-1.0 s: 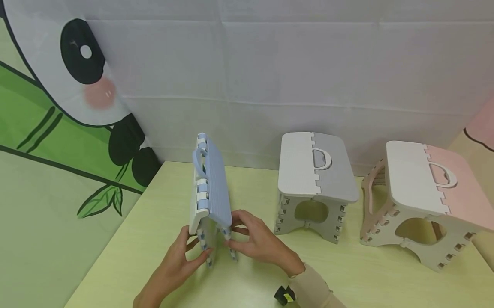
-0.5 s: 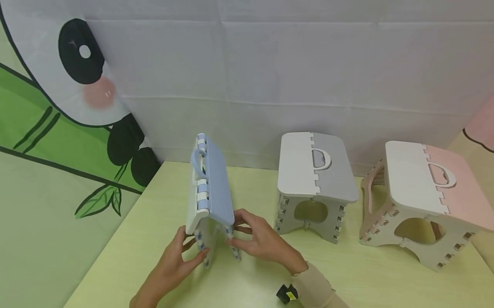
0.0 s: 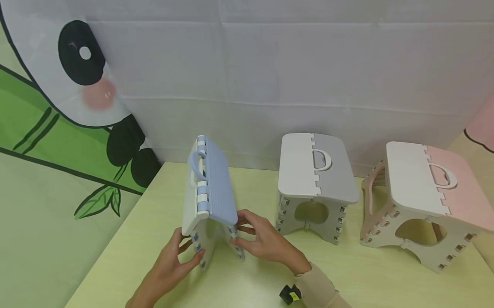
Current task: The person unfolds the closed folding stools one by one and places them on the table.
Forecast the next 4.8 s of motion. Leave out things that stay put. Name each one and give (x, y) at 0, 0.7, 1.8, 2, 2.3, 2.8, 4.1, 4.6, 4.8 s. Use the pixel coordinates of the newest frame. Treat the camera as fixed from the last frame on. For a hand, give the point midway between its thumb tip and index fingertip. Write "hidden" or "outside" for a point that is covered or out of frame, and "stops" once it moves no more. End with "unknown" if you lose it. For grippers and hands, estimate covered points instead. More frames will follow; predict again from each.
left hand: (193, 238) (189, 238) (183, 241) (182, 241) (180, 241) (180, 241) (179, 240) (179, 240) (177, 244)

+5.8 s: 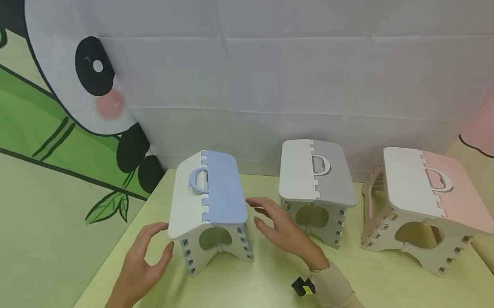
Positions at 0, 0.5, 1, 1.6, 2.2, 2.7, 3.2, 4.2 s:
left hand: (166, 234) (156, 228) (166, 223) (180, 223) (182, 225) (181, 224) (181, 223) (184, 221)
right hand: (244, 210) (242, 202) (234, 203) (223, 214) stops

